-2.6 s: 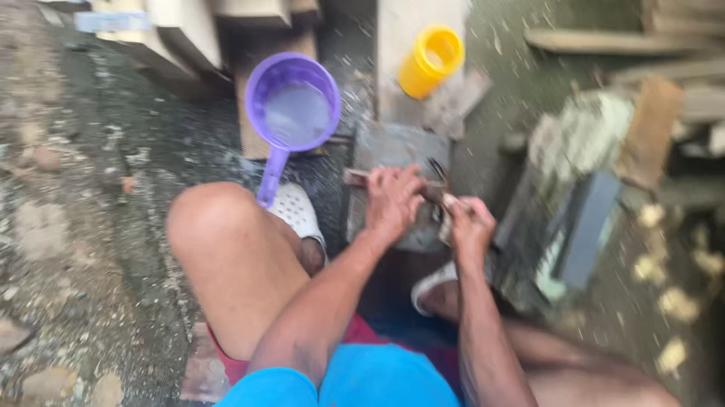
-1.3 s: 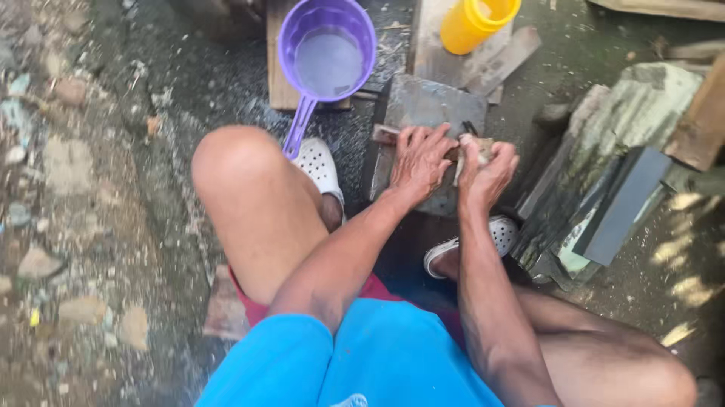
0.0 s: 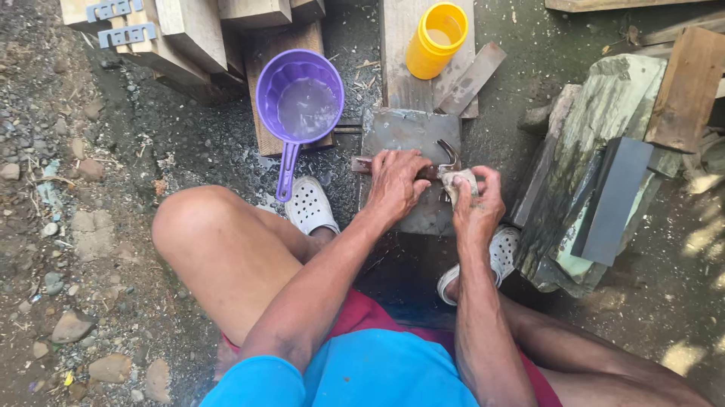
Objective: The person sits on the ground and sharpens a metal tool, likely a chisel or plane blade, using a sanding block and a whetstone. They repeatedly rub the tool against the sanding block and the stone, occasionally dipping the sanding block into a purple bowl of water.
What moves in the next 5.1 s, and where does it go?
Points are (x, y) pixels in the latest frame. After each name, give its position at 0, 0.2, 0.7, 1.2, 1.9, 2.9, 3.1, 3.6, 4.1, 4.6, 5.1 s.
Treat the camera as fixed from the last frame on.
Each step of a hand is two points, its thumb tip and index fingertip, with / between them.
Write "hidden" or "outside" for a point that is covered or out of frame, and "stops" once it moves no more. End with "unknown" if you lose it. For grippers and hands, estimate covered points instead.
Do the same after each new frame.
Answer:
claw hammer with wooden handle: (412, 170) (411, 174) (410, 166) (405, 158) (407, 156) (411, 159) (411, 158) (414, 157) (428, 157) (407, 161) (406, 167)
folded piece of sandpaper: (458, 184) (456, 177) (453, 170) (452, 175) (448, 163) (443, 172) (444, 178) (453, 167) (471, 167) (444, 181) (449, 151)
left hand: (427, 182)/(428, 161) (427, 188)/(429, 170) (428, 183)/(429, 169) (422, 171)/(423, 155) (429, 176)/(430, 163) (431, 169)/(433, 155) (433, 174)/(435, 158) (433, 179)/(434, 162) (438, 173)/(441, 159) (427, 172)/(429, 152) (426, 184)/(428, 165)
right hand: (461, 177)/(472, 168) (458, 167)/(462, 163) (462, 155)/(461, 158) (454, 163)/(455, 169) (461, 159)/(464, 171) (446, 158)/(457, 163) (452, 162)/(461, 166) (463, 162)/(470, 172) (472, 163)/(476, 174) (445, 161)/(453, 167) (455, 145)/(461, 152)

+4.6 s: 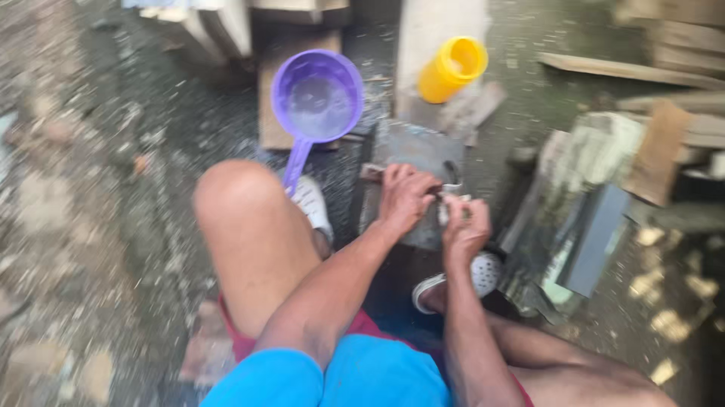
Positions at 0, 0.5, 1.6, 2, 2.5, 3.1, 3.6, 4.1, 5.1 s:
claw hammer with wooden handle: (417, 183) (416, 189) (419, 184) (423, 184) (418, 180) (416, 176) (419, 186) (424, 183) (412, 167)
folded piece of sandpaper: (449, 207) (454, 180) (463, 201) (468, 189) (465, 197) (454, 199) (454, 197) (496, 162) (456, 178)
right hand: (452, 189)/(458, 196) (461, 175)/(464, 182) (467, 177)/(468, 186) (469, 171)/(471, 181) (468, 172)/(470, 183) (460, 177)/(464, 190) (463, 181)/(470, 191) (504, 147)/(506, 158) (463, 174)/(463, 178)

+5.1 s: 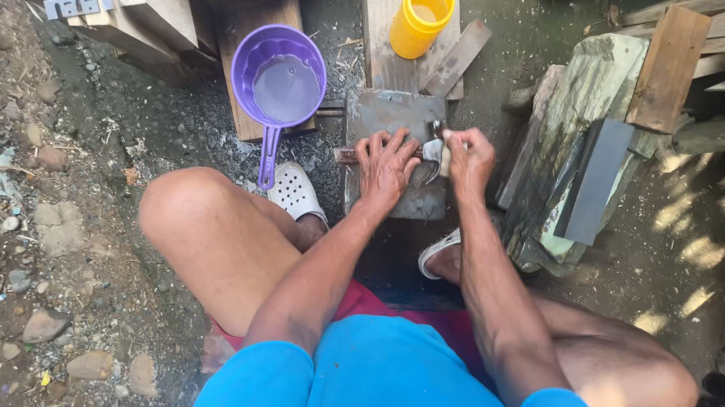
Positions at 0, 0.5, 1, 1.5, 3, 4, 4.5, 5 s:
claw hammer with wooden handle: (397, 153) (400, 170) (402, 162) (400, 160) (402, 154) (397, 163) (408, 159) (406, 155)
folded piece of sandpaper: (446, 156) (442, 187) (440, 175) (436, 159) (443, 148) (440, 178) (445, 155) (445, 150)
right hand: (452, 152)/(454, 155) (444, 164)/(447, 159) (448, 164)/(459, 168) (433, 152)/(456, 148) (451, 150)/(454, 158) (456, 156)/(461, 166) (450, 152)/(466, 158) (444, 143)/(453, 151)

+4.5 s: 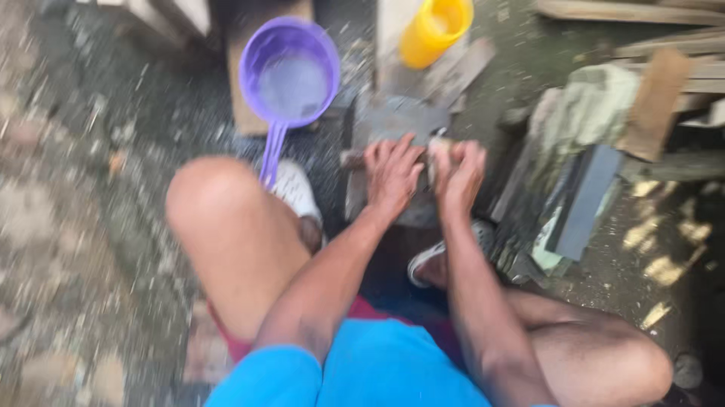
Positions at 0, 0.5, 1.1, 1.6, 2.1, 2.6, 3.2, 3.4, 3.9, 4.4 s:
claw hammer with wooden handle: (401, 158) (399, 154) (401, 152) (390, 149) (405, 165) (409, 172) (404, 180) (406, 175) (403, 182) (399, 172)
folded piece of sandpaper: (437, 157) (438, 152) (442, 165) (429, 185) (492, 165) (458, 145) (419, 134) (424, 129) (423, 128) (417, 138)
left hand: (422, 173)/(423, 154) (413, 166)/(413, 146) (415, 166)/(416, 146) (413, 159)/(413, 139) (425, 168)/(420, 150) (420, 164)/(415, 156) (286, 56)/(284, 57) (299, 68)/(299, 69) (411, 147)/(416, 126) (415, 187)/(410, 153)
right hand: (443, 154)/(458, 162) (438, 145)/(446, 154) (443, 161)/(445, 171) (440, 164)/(443, 175) (531, 167)/(499, 150) (465, 154)/(464, 151) (412, 154)/(422, 128) (419, 148)/(429, 124) (418, 142)/(423, 125) (416, 164)/(428, 137)

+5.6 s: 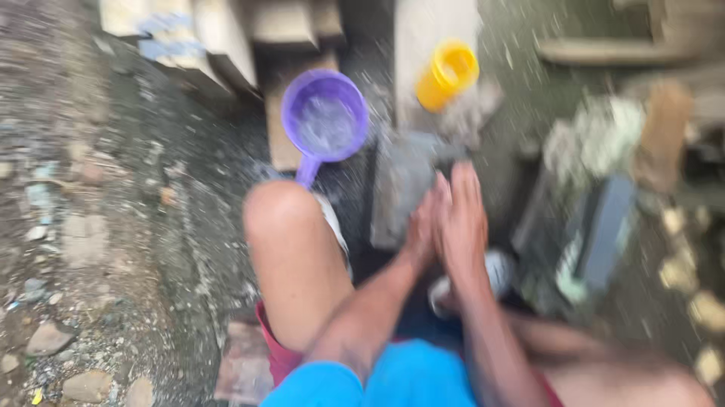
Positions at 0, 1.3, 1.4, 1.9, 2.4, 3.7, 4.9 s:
claw hammer with wooden handle: (442, 194) (447, 202) (446, 199) (450, 196) (440, 201) (430, 218) (427, 226)
folded piece of sandpaper: hidden hidden hidden hidden (504, 200) (469, 186) hidden
left hand: (448, 206)/(445, 179) (449, 206)/(444, 169) (448, 211)/(443, 174) (445, 211)/(443, 179) (445, 201)/(448, 174) (449, 217)/(452, 187) (456, 218)/(461, 191)
right hand: (440, 182)/(451, 166) (489, 221)/(494, 202) (485, 207)/(491, 189) (526, 204)/(534, 190) (503, 193)/(514, 178) (472, 183)/(469, 184) (471, 197)/(470, 200)

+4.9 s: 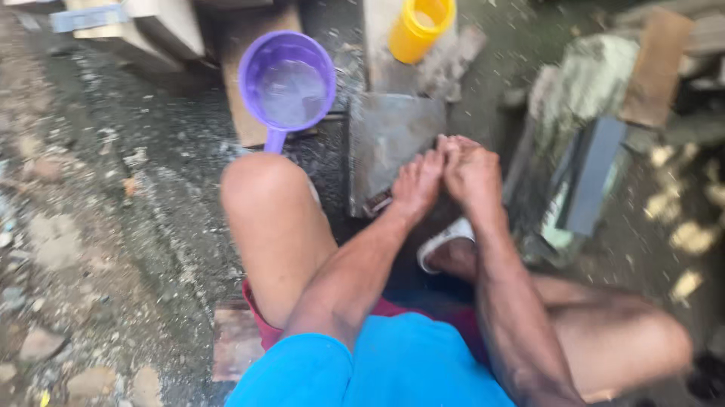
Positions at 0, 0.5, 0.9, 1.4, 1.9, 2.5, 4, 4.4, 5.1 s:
claw hammer with wooden handle: (410, 183) (422, 178) (431, 173) (444, 167) (432, 156) hidden hidden (429, 151) (427, 156)
left hand: (440, 171)/(443, 142) (439, 159)/(438, 133) (450, 165)/(435, 149) (453, 166)/(446, 133) (448, 148)/(428, 117) (440, 154)/(428, 118) (444, 160)/(446, 137) (433, 158)/(428, 115) (432, 167)/(429, 132)
right hand: (451, 149)/(451, 152) (455, 141)/(462, 123) (425, 143)/(430, 134) (456, 135)/(454, 149) (439, 159)/(447, 142) (422, 150)/(440, 127) (433, 165)/(448, 139) (513, 162)/(508, 152) (440, 125)/(438, 136)

